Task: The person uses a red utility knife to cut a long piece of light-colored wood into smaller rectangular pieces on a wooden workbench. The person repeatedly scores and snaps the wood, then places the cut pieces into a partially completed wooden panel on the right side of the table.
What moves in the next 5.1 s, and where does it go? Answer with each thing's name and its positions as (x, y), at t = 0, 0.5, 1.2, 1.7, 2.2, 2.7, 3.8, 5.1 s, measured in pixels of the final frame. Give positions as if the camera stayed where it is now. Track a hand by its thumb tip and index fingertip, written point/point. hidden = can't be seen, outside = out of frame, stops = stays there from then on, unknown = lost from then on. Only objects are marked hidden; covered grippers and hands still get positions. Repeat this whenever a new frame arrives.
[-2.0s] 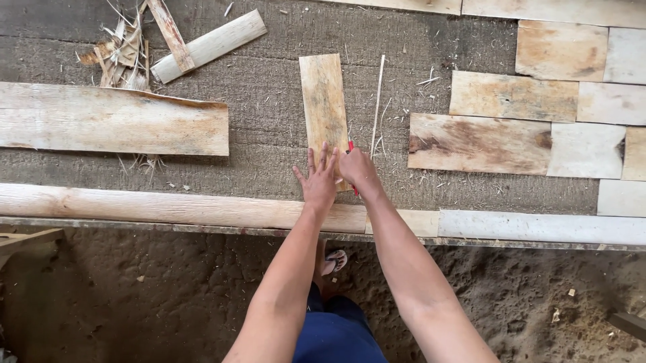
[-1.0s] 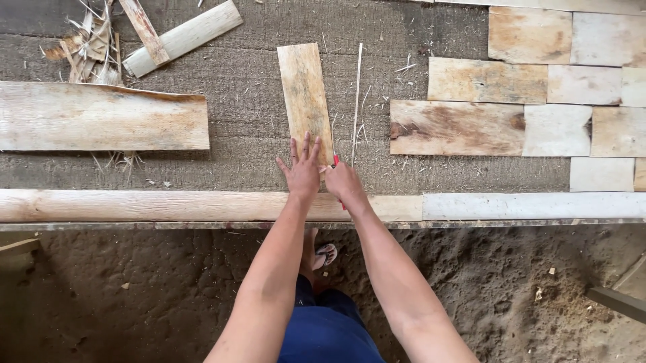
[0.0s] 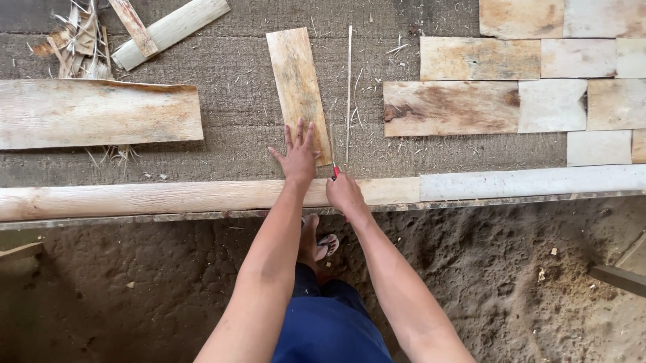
red utility knife: (336, 173) (351, 170) (338, 143) (359, 122) (364, 107) (304, 41) (332, 103) (325, 79)
short rectangular veneer piece: (300, 98) (300, 98) (299, 98) (299, 100) (300, 99) (298, 98) (294, 90) (286, 91)
long thin wood sliver: (349, 93) (349, 93) (349, 93) (349, 93) (359, 92) (271, 4) hidden hidden
left hand: (320, 154)/(312, 125) (314, 160)/(292, 129) (305, 160)/(289, 135) (296, 163)/(287, 141) (292, 154)/(288, 140) (286, 147)/(286, 140) (267, 127)/(267, 102) (288, 95)/(282, 63)
right hand: (328, 179)/(336, 184) (339, 179)/(346, 182) (332, 154)/(334, 158) (347, 132)/(351, 135) (347, 121)/(355, 124) (290, 54)/(298, 60) (314, 113)/(322, 109) (311, 80)/(318, 89)

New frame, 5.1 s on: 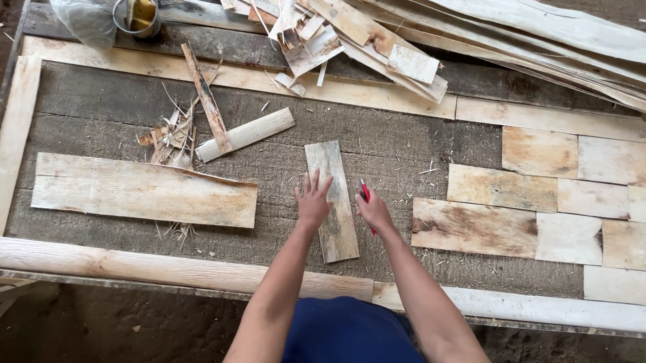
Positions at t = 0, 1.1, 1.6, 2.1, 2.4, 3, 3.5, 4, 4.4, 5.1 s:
red utility knife: (366, 198) (345, 179) (348, 195) (350, 201) (352, 215) (355, 226) (361, 252) (365, 255) (361, 229) (354, 219)
left hand: (333, 205)/(332, 179) (336, 211)/(334, 182) (337, 211)/(335, 182) (338, 224)/(338, 196) (338, 223)/(338, 196) (342, 238)/(342, 209) (342, 238)/(342, 210) (343, 266)/(333, 231) (345, 252)/(341, 219) (345, 253)/(341, 219)
right hand: (356, 198)/(359, 203) (336, 188)/(344, 191) (339, 205)/(348, 208) (342, 211)/(351, 213) (344, 224)/(352, 228) (345, 237)/(354, 239) (353, 261)/(359, 265) (352, 262)/(358, 266) (353, 235)/(358, 240) (346, 228)/(355, 228)

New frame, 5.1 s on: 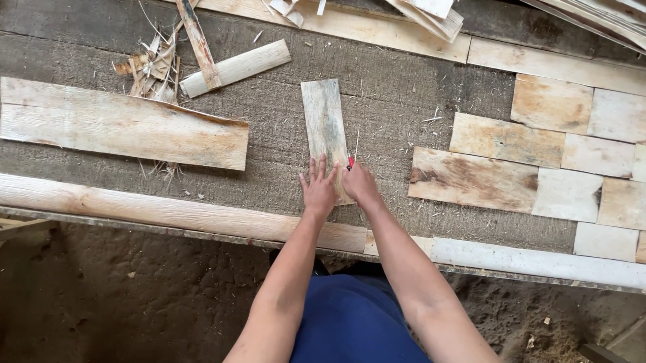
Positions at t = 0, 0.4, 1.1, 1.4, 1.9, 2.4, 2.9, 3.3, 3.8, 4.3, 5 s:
red utility knife: (351, 164) (353, 179) (356, 210) (359, 216) (372, 227) (398, 238) (510, 251) (561, 249) (596, 241) (608, 243) (604, 242)
short rectangular veneer piece: (328, 142) (326, 141) (327, 140) (327, 140) (329, 142) (344, 135) (436, 218) (484, 236) (515, 236) (526, 235) (520, 232)
left hand: (340, 201)/(338, 165) (339, 199)/(337, 165) (338, 197)/(337, 164) (340, 198)/(338, 164) (328, 194)/(307, 169) (328, 189)/(326, 176) (376, 231)/(382, 237) (440, 251)/(449, 216) (477, 253)/(465, 215) (485, 251)/(476, 218) (474, 246)/(465, 218)
right hand: (342, 173)/(352, 175) (345, 189)/(353, 191) (351, 215)/(357, 219) (352, 223)/(357, 225) (363, 224)/(368, 232) (388, 235)/(389, 243) (536, 233)/(510, 231) (544, 242)/(542, 249) (575, 248)/(578, 247) (590, 249)/(590, 247) (586, 248)/(586, 244)

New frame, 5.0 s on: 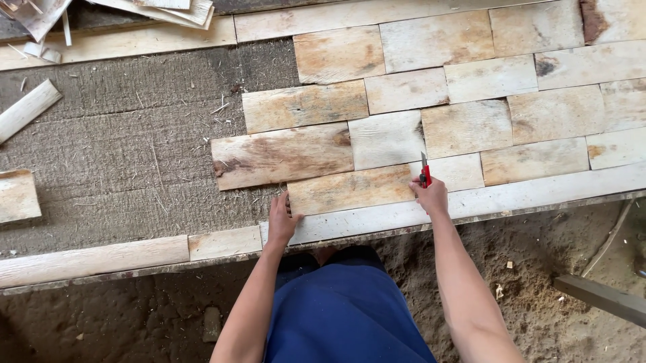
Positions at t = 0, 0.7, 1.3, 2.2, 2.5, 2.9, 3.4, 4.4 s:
red utility knife: (425, 174) (425, 174) (421, 180) (417, 184) (418, 184) (419, 183) (417, 178) (277, 204)
short rectangular veneer piece: (350, 190) (349, 190) (348, 190) (348, 190) (348, 191) (348, 192) (354, 223) (354, 223)
left hand: (303, 218)/(286, 192) (303, 217)/(286, 192) (303, 217)/(286, 192) (301, 223)/(287, 196) (301, 222)/(288, 197) (301, 221)/(288, 197) (291, 215)/(285, 200) (105, 252)/(105, 243)
right hand: (410, 187)/(412, 182) (409, 186)/(411, 181) (406, 195)/(411, 184) (402, 197)/(413, 189) (403, 196)/(414, 187) (403, 195)/(414, 187) (403, 191)/(412, 187) (267, 207)/(271, 213)

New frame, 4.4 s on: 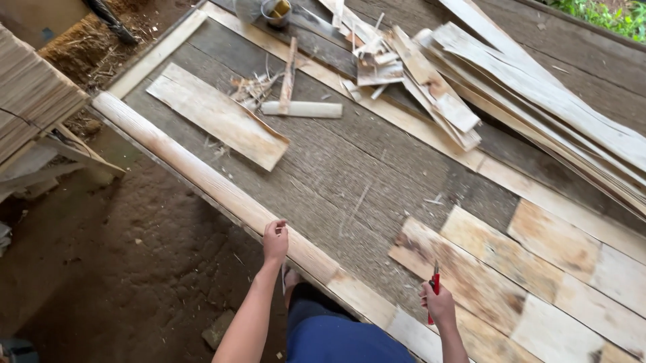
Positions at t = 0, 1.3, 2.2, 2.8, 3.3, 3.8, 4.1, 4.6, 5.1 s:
red utility knife: (435, 287) (347, 244) (380, 246) (380, 248) (374, 241) (375, 243) (398, 225) (408, 220) (420, 207)
long wide veneer sheet: (218, 115) (296, 134) (322, 158) (327, 162) (309, 150) (299, 179) (312, 176) stops
narrow stained wooden stick: (289, 76) (289, 76) (289, 76) (289, 82) (226, 88) (214, 108) (286, 129) (311, 149) (300, 159)
left hand: (283, 228)/(287, 222) (317, 220)/(318, 217) (265, 132)/(268, 126) (265, 122)/(265, 114) (220, 134)/(220, 132) (180, 135)/(174, 137) (255, 170)/(256, 158) (272, 186)/(268, 180) (296, 210)/(294, 197)
right hand: (425, 284)/(422, 290) (340, 229)/(341, 233) (371, 237)/(374, 247) (372, 238)/(374, 247) (371, 231)/(368, 236) (366, 232)/(367, 241) (381, 222)/(383, 233) (396, 211)/(401, 220) (405, 208)/(407, 212)

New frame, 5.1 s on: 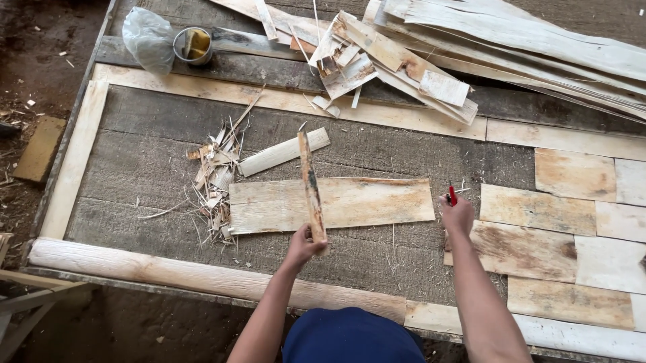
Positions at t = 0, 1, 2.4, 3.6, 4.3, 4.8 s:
red utility knife: (452, 197) (363, 239) (357, 236) (347, 232) (342, 235) (342, 235)
narrow stained wooden stick: (312, 192) (341, 201) (333, 201) stops
left hand: (329, 246)/(319, 231) (330, 230)/(328, 221) (336, 224)/(335, 200) stops
right hand: (437, 202)/(439, 204) (349, 242)/(352, 240) (342, 241)/(344, 237) (325, 245)/(340, 239) (327, 247)/(341, 238) (327, 250)/(341, 238)

